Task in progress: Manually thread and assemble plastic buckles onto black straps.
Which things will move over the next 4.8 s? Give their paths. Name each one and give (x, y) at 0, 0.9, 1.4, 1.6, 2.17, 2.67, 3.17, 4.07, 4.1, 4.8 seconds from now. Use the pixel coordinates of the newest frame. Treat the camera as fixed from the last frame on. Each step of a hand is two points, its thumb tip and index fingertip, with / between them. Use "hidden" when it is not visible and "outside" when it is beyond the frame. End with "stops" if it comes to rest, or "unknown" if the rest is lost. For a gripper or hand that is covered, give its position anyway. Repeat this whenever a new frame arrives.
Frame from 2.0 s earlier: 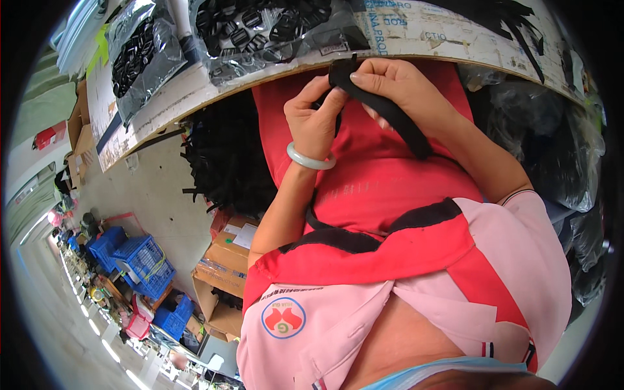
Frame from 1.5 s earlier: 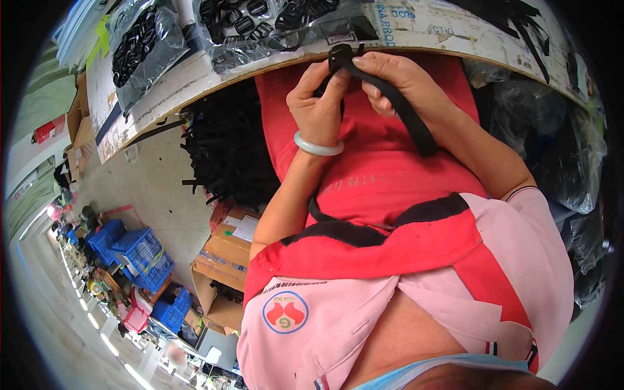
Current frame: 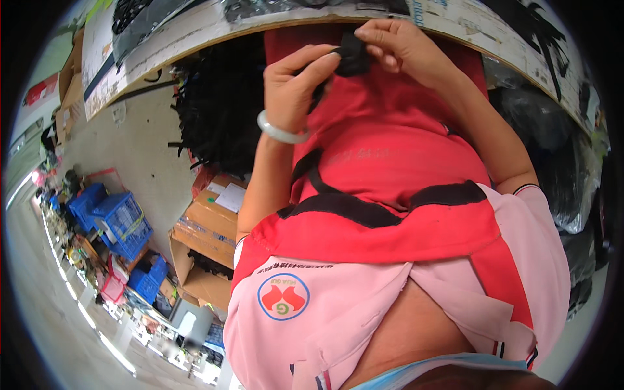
black webbing strap: hidden hidden hidden hidden hidden (439, 76) (434, 64) (422, 69) (419, 68) (384, 45)
black plastic buckle: hidden hidden (353, 65) (362, 61) (370, 55) (397, 26) (385, 18) (381, 31) (381, 33) (370, 31)
left hand: (332, 58)/(334, 53) (325, 57)/(333, 54) (343, 67)/(348, 72) (361, 69)/(360, 75) (361, 52)/(370, 62) (394, 38)/(397, 34) (382, 34)/(382, 23) (368, 41)/(374, 36) (364, 38)/(373, 36) (364, 34)/(365, 31)
right hand: (363, 35)/(363, 46) (335, 75)/(338, 81) (368, 67)/(368, 69) (384, 67)/(384, 67) (540, 36)/(537, 24) (426, 39)/(421, 49) (417, 23)/(414, 42) (397, 32)/(387, 31) (397, 34)/(388, 30) (398, 45)/(407, 59)

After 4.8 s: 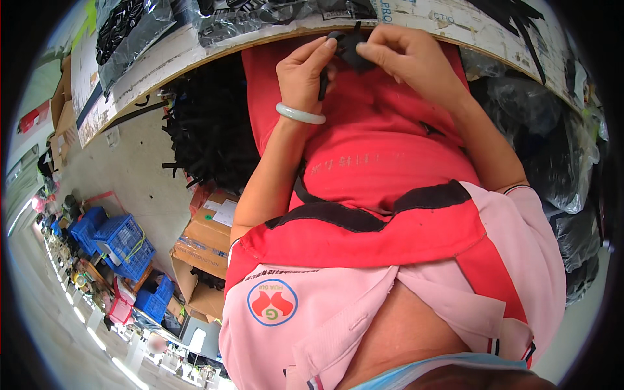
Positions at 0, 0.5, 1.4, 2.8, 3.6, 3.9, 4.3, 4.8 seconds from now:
black webbing strap: (353, 53) (343, 73) (282, 137) hidden hidden hidden hidden hidden
black plastic buckle: (337, 41) (336, 59) (280, 122) hidden hidden hidden hidden hidden
black webbing strap: (527, 41) (527, 41) hidden hidden (546, 48) hidden (495, 92) (417, 78)
black plastic buckle: hidden hidden hidden (331, 75) (352, 63) (360, 67) (391, 35) (381, 40)
left hand: (332, 44)/(334, 40) (330, 65)/(329, 57) (273, 127)/(272, 119) (336, 88)/(334, 72) (342, 61)/(352, 69) (353, 67)/(358, 74) (388, 47)/(386, 59) (376, 55)/(375, 44)
right hand: (365, 51)/(377, 64) (351, 48)/(357, 62) (282, 118)/(286, 123) (344, 76)/(350, 88) (535, 73)/(536, 77) (580, 101)/(583, 100) (442, 54)/(430, 51) (397, 41)/(390, 48)

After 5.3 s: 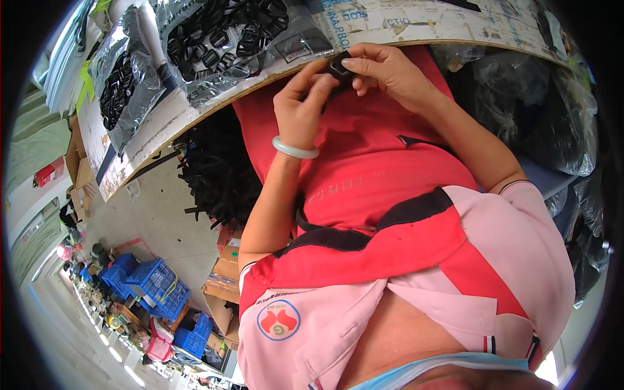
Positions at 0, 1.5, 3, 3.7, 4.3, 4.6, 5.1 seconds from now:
black webbing strap: hidden outside (320, 84) (331, 95) (336, 115) (329, 102) (327, 104)
black plastic buckle: hidden hidden (327, 116) (294, 99) (305, 98) (303, 92) (299, 92)
black webbing strap: hidden hidden (376, 127) (388, 128) (390, 135) (376, 141) (377, 140)
left hand: (327, 78)/(328, 71) (193, 206)/(189, 200) (326, 114)/(325, 96) (281, 97)/(297, 97) (307, 106)/(312, 100) (309, 102)/(305, 95) (305, 102)/(297, 96)
right hand: (348, 62)/(340, 63) outside (325, 83)/(317, 81) (326, 83)/(326, 89) (324, 101)/(330, 108) (324, 90)/(326, 100) (322, 86)/(318, 93)

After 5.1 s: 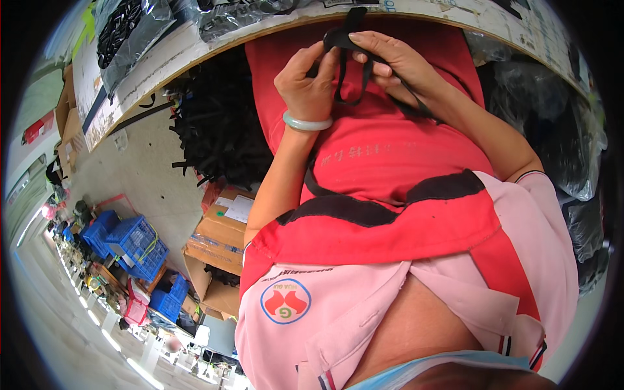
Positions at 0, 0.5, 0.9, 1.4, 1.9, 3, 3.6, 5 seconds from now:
black webbing strap: (361, 58) (352, 55) (352, 76) (354, 64) (338, 82) hidden hidden hidden
black plastic buckle: (332, 40) (336, 41) (336, 56) (339, 48) (336, 70) hidden hidden hidden
black webbing strap: (409, 105) (408, 107) (403, 99) (414, 101) (406, 95) (318, 79) (350, 81) (330, 70)
black plastic buckle: hidden hidden hidden hidden hidden (309, 100) (302, 58) (314, 56)
left hand: (335, 52)/(327, 44) (333, 56)/(329, 46) (327, 51)/(335, 52) (335, 52)/(337, 49) (324, 73)/(324, 64) (304, 79)/(304, 64) (303, 66)/(301, 60) (312, 63)/(310, 55)
right hand: (361, 38)/(354, 44) (357, 40)/(350, 49) (347, 52)/(343, 55) (352, 54)/(359, 56) (345, 63)/(346, 77) (318, 80)/(313, 81) (331, 64)/(339, 76) (329, 63)/(336, 58)

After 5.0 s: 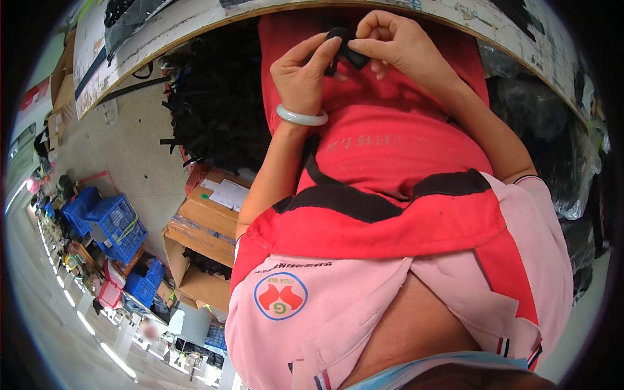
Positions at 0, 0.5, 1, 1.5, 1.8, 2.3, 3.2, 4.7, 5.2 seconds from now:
black webbing strap: (351, 54) (337, 73) hidden hidden hidden hidden hidden hidden hidden
black plastic buckle: (337, 37) (335, 62) hidden hidden hidden hidden hidden hidden hidden
black webbing strap: hidden hidden hidden outside (378, 52) (362, 59) (356, 56) hidden hidden
black plastic buckle: hidden hidden hidden (306, 49) (324, 39) (328, 47) (331, 43) hidden hidden
left hand: (335, 43)/(333, 36) (329, 59)/(334, 53) (177, 131)/(173, 124) (294, 41)/(297, 33) (314, 34)/(328, 25) (321, 45)/(336, 36) (326, 38)/(334, 32) (190, 129)/(175, 118) outside
right hand: (352, 46)/(359, 43) (347, 56)/(350, 68) outside outside (369, 39)/(366, 46) (348, 42)/(348, 52) (345, 36)/(337, 39) (323, 42)/(325, 47) (354, 61)/(352, 60)

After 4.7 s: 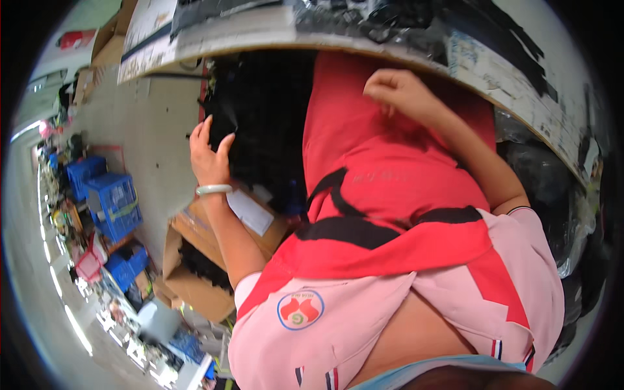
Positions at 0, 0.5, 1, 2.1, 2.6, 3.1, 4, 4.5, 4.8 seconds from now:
handful of black plastic buckles: hidden hidden outside (405, 86) (387, 65) (380, 105) (378, 94) (376, 85) (380, 88)
black plastic buckle: hidden hidden hidden (423, 45) (405, 46) (405, 93) (398, 76) stops
black webbing strap: hidden hidden hidden hidden hidden hidden (489, 58) (437, 121) (443, 119)
left hand: (234, 130)/(223, 115) (404, 32)/(399, 1) outside (413, 57)/(419, 69) (398, 39)/(404, 45) (402, 92)/(403, 88) (402, 86)/(398, 91) (397, 86)/(395, 77) (394, 86)/(394, 78)
right hand: (372, 88)/(371, 93) (391, 110)/(389, 109) (395, 109)/(391, 109) (429, 54)/(425, 58) (461, 10)/(459, 10) (478, 23)/(479, 18) (491, 35)/(492, 22) (425, 94)/(424, 105) (420, 82)/(417, 92)

